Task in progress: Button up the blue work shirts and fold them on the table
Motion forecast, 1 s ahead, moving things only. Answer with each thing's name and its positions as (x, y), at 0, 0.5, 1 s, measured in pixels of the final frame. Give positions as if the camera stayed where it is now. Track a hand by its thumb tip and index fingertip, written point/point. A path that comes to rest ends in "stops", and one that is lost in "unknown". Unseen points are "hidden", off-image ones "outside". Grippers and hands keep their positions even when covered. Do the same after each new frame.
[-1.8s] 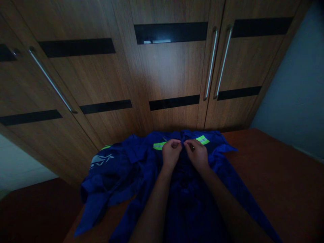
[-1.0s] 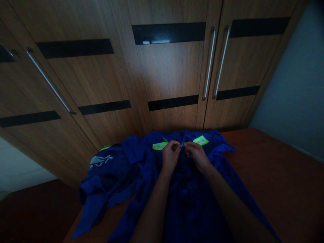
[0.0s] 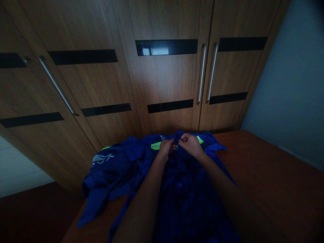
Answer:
left hand: (176, 136)/(175, 144) (174, 136)/(173, 129) (171, 164)/(171, 152)
right hand: (180, 141)/(181, 142) (180, 132)/(176, 124) (191, 165)/(187, 156)

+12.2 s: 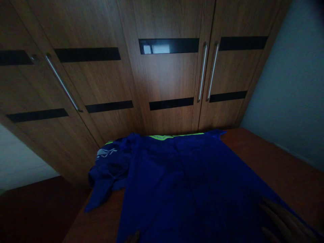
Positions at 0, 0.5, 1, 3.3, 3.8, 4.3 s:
blue work shirt with reflective stripes: hidden (190, 180) (187, 180) (188, 175) (188, 178) (184, 166)

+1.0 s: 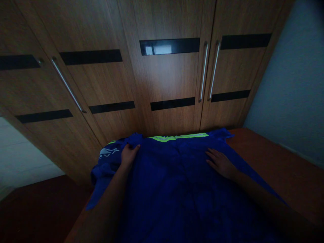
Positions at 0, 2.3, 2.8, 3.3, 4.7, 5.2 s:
blue work shirt with reflective stripes: (188, 181) (190, 175) (189, 178) (185, 167) (188, 166) (192, 172)
left hand: (141, 145)/(138, 146) (128, 200)/(123, 184) (135, 203)/(136, 177) (133, 172)/(130, 177) (136, 185)/(134, 180) unknown

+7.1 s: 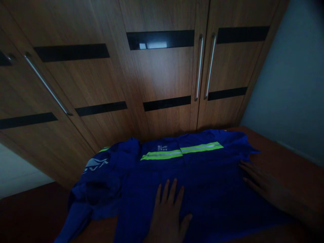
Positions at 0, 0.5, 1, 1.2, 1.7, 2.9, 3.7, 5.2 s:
blue work shirt with reflective stripes: (192, 184) (193, 183) (192, 181) (192, 182) (193, 182) (200, 183) (202, 184) (196, 181)

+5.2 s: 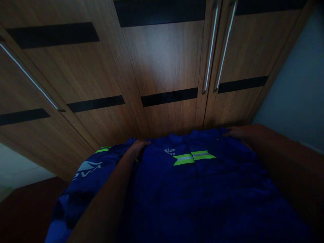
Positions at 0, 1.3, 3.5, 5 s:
blue work shirt with reflective stripes: (202, 188) (219, 221) (220, 228) (222, 231)
left hand: (154, 143)/(152, 143) (137, 231)/(147, 232) (131, 224)/(130, 199) outside/(203, 212)
right hand: (221, 132)/(219, 131) (304, 209)/(277, 195) unknown

